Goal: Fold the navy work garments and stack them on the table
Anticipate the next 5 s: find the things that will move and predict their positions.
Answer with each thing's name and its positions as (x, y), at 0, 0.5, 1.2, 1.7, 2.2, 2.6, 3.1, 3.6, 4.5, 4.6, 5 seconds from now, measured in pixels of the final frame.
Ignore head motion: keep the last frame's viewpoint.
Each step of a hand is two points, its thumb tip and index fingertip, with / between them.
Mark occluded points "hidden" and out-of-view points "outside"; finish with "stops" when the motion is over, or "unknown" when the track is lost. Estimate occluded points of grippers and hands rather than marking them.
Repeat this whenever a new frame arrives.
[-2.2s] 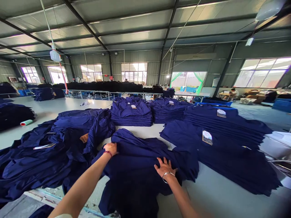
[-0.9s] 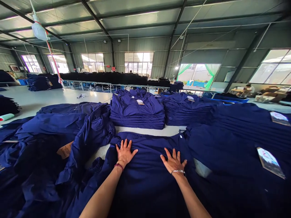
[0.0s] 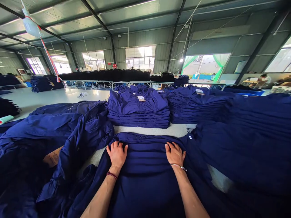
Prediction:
left hand: (126, 146)/(123, 145) (126, 134)/(126, 132) (137, 143)/(133, 138) (127, 140)/(120, 139) (130, 142)/(125, 137) (130, 146)/(136, 146) (137, 144)/(137, 143) (142, 149)/(141, 141) (137, 146)/(133, 139) (137, 147)/(133, 139) (137, 144)/(133, 137)
right hand: (167, 145)/(167, 143) (165, 147)/(165, 142) (167, 146)/(170, 142) (173, 146)/(174, 144) (173, 146)/(176, 143) (166, 145)/(164, 143) (163, 145)/(162, 141) (166, 146)/(167, 142) (169, 146)/(171, 141) (170, 145)/(172, 141) (171, 143)/(173, 140)

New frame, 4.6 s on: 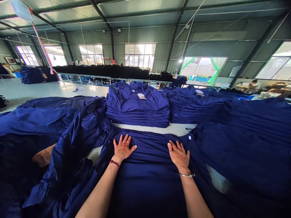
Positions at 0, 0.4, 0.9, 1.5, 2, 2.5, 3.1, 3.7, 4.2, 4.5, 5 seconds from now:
navy hooded work jacket: (149, 184) (148, 183) (150, 204) outside outside outside outside hidden outside outside outside
left hand: (136, 145)/(131, 137) (136, 142)/(132, 136) (136, 158)/(134, 155) (138, 214)/(134, 187) outside/(122, 207) (68, 185)/(79, 167) (73, 177)/(78, 168) unknown
right hand: (169, 145)/(171, 141) (170, 143)/(172, 140) (173, 178)/(172, 167) (166, 208)/(165, 185) outside/(142, 212) outside/(70, 202) outside/(84, 196) outside/(70, 142) (172, 150)/(166, 136) (187, 179)/(173, 169) (172, 181)/(168, 178)

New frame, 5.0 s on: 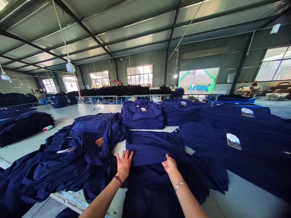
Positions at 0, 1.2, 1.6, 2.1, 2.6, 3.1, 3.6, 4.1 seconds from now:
navy hooded work jacket: (154, 170) (153, 171) (154, 169) (153, 169) (156, 164) (160, 164) (157, 163) (162, 164)
left hand: (125, 161)/(133, 153) (129, 180)/(133, 170) (149, 167)/(150, 158) (161, 165)/(162, 158) (189, 173)/(191, 165) (204, 155)/(197, 138) (188, 146)/(189, 143) (207, 148)/(188, 129)
right hand: (163, 150)/(163, 152) (179, 152)/(181, 149) (163, 158)/(164, 152) (176, 158)/(176, 154) (208, 161)/(207, 158) (202, 143)/(194, 140) (204, 154)/(202, 157) (200, 136)/(196, 127)

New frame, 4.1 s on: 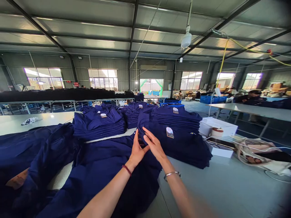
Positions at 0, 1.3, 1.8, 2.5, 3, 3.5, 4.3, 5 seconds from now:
left hand: (151, 145)/(138, 130) (95, 166)/(88, 159) (86, 173)/(88, 165) (141, 156)/(138, 158) (131, 152)/(134, 148) (99, 174)/(99, 166) (74, 178)/(78, 170) (96, 178)/(97, 166)
right hand: (144, 136)/(143, 128) (152, 177)/(143, 162) (143, 171)/(139, 160) (128, 185)/(127, 172) (131, 182)/(128, 177) (135, 165)/(137, 157) (131, 172)/(131, 163) (121, 170)/(123, 162)

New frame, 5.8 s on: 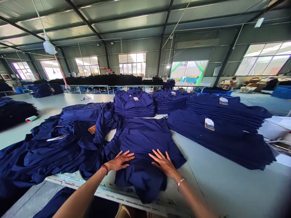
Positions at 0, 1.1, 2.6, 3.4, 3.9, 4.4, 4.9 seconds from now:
navy hooded work jacket: (143, 153) (144, 144) stops
left hand: (131, 166)/(136, 158) (129, 140)/(130, 142) (131, 149)/(134, 142) (127, 143)/(132, 135) (135, 157)/(138, 148) (139, 159)/(140, 158) (140, 161)/(143, 162)

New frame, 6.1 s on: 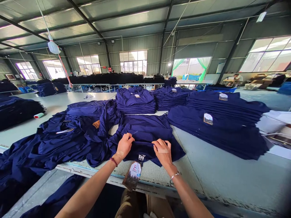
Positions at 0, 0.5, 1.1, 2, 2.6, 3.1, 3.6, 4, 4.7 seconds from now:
left hand: (129, 143)/(135, 141) (131, 153)/(140, 149) (138, 141)/(142, 143) (142, 152)/(141, 143) (143, 143)/(144, 139) (144, 123)/(145, 122) (146, 123)/(146, 120) (144, 122)/(142, 115) (138, 115)/(140, 114)
right hand: (156, 145)/(152, 144) (158, 159)/(154, 157) (146, 141)/(144, 143) (146, 148)/(144, 143) (147, 142)/(146, 140) (148, 123)/(147, 123) (151, 118)/(151, 117) (148, 117)/(146, 117) (155, 119)/(154, 117)

